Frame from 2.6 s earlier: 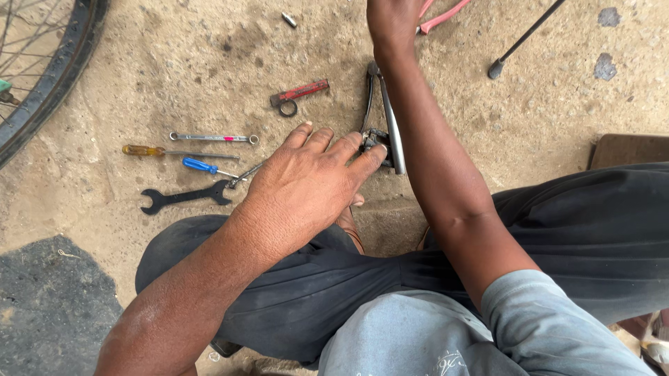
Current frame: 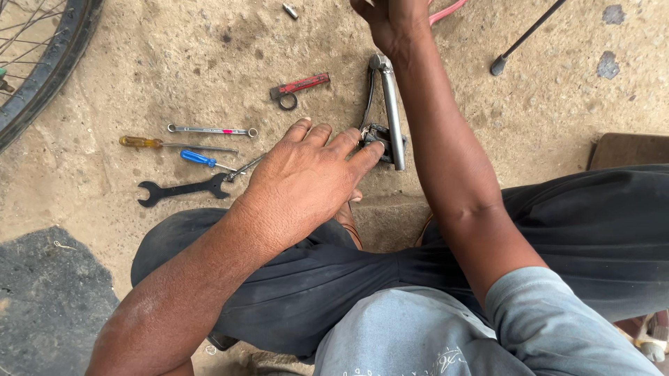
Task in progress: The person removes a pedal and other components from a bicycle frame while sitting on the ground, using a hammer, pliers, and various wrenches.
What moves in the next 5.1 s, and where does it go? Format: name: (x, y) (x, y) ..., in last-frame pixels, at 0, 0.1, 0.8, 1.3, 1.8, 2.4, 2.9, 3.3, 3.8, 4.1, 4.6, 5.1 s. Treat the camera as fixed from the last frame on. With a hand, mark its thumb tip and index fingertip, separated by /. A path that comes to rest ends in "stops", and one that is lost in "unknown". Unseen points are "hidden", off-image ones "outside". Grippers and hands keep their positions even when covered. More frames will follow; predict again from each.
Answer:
steel-handled hammer: (391, 110) (391, 110) (391, 110) (391, 110) (391, 110) (391, 110) (384, 94) (557, 109) (558, 176) hidden hidden hidden
red metal chisel: (300, 85) (300, 85) (300, 85) (300, 85) (300, 85) (300, 85) (300, 85) (300, 85) (298, 95) (277, 87) (384, 28) (462, 94)
black axle spindle: hidden hidden (375, 12) (384, 24) (372, 35) (380, 42) stops
thin metal punch: (246, 167) (246, 167) (246, 167) (246, 167) (246, 167) (252, 167) (258, 177) (258, 177) (258, 177) (258, 177) hidden hidden
left hand: (355, 197)/(375, 143) (356, 198)/(376, 143) (357, 198)/(377, 145) (300, 140)/(289, 66) (186, 114)/(170, 51) (261, 180)/(250, 164) (243, 144)/(234, 128) (282, 125)/(275, 101) (283, 99)/(283, 91) (264, 93)/(257, 77) (359, 49)/(349, 48) (456, 106)/(444, 93)

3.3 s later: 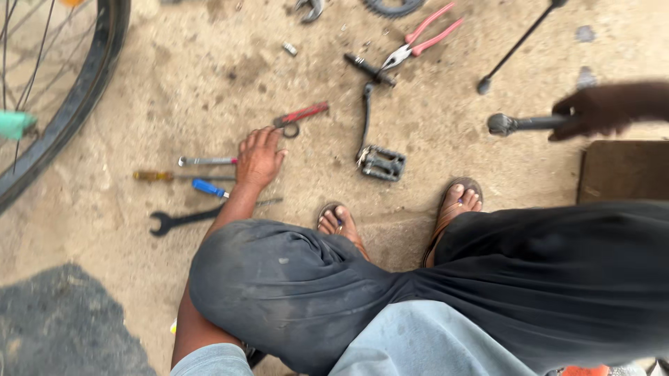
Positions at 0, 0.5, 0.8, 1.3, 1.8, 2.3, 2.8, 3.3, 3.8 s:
steel-handled hammer: (535, 123) (547, 182) hidden hidden hidden hidden (641, 194) outside outside
red metal chisel: (301, 114) (299, 124) (281, 119) (375, 61) (452, 115) outside outside outside outside
left hand: (285, 153)/(277, 131) (285, 129)/(284, 122) (268, 125)/(260, 111) (353, 80)/(344, 79) (446, 126)/(434, 115) outside outside outside (371, 12)/(365, 43)
right hand: (544, 138)/(549, 130) (545, 241)/(544, 229) (537, 266)/(533, 251) (566, 240)/(555, 220) (562, 215)/(566, 213) (548, 218)/(552, 207) (559, 208)/(566, 200) (623, 208)/outside (527, 181)/(542, 184)

